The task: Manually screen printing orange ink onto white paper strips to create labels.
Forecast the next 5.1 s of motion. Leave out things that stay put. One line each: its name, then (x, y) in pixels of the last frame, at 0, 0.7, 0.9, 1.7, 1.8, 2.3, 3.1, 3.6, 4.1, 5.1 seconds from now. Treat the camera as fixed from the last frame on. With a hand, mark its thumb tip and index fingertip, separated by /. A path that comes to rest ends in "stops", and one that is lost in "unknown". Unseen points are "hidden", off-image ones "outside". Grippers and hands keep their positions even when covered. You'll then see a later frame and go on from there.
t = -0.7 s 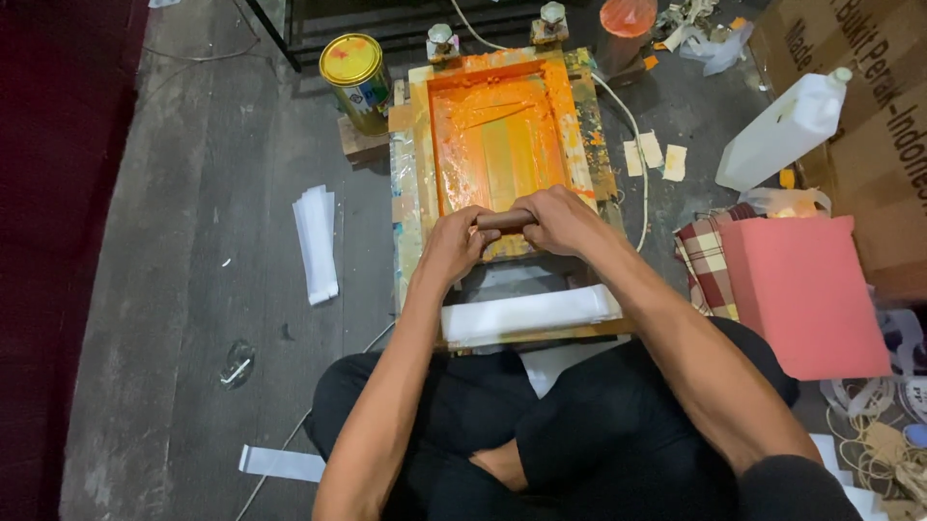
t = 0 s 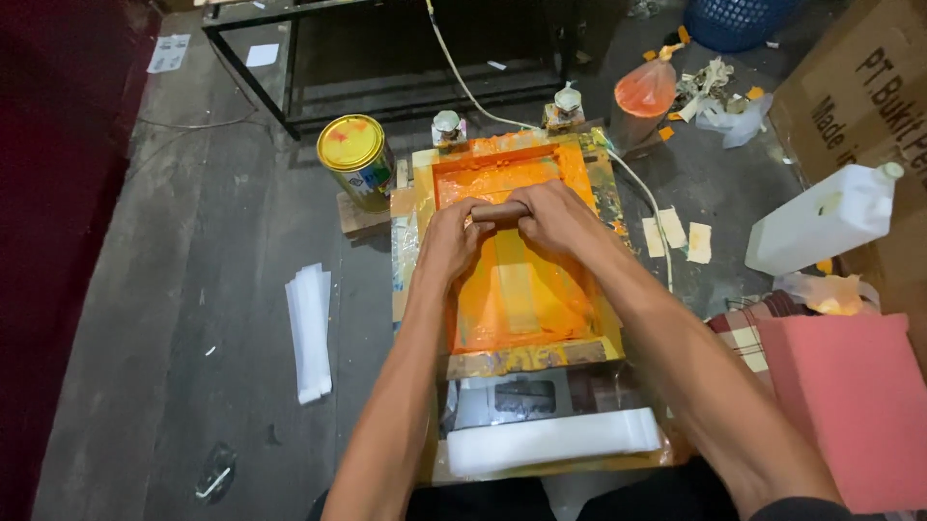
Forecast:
wooden-handled squeegee: (500, 213) (503, 295) (505, 318) (502, 238) (496, 210) (502, 222) (527, 338) (507, 225) (510, 261) (516, 303)
left hand: (476, 229)/(494, 212) (478, 309)/(497, 291) (479, 331)/(499, 312) (466, 255)/(485, 233) (459, 227)/(475, 208) (462, 235)/(475, 221) (493, 350)/(502, 337) (467, 242)/(482, 224) (471, 272)/(483, 257) (476, 317)/(486, 304)
right hand: (529, 218)/(532, 223) (533, 306)/(531, 312) (535, 332)/(534, 337) (531, 247)/(522, 241) (526, 222)/(516, 216) (522, 232)/(518, 224) (550, 348)/(551, 344) (533, 231)/(520, 221) (537, 265)/(516, 255) (540, 321)/(543, 322)

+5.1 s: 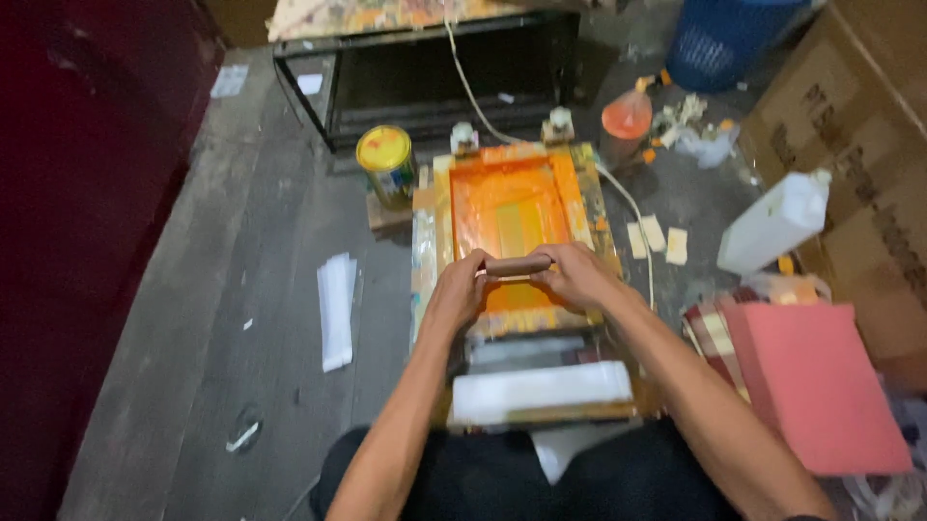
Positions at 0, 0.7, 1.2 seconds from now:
wooden-handled squeegee: (517, 266) (509, 226) (518, 273)
left hand: (482, 281)/(491, 270) (476, 235)/(487, 222) (483, 284)/(491, 273)
right hand: (537, 280)/(539, 280) (532, 230)/(514, 220) (542, 284)/(532, 282)

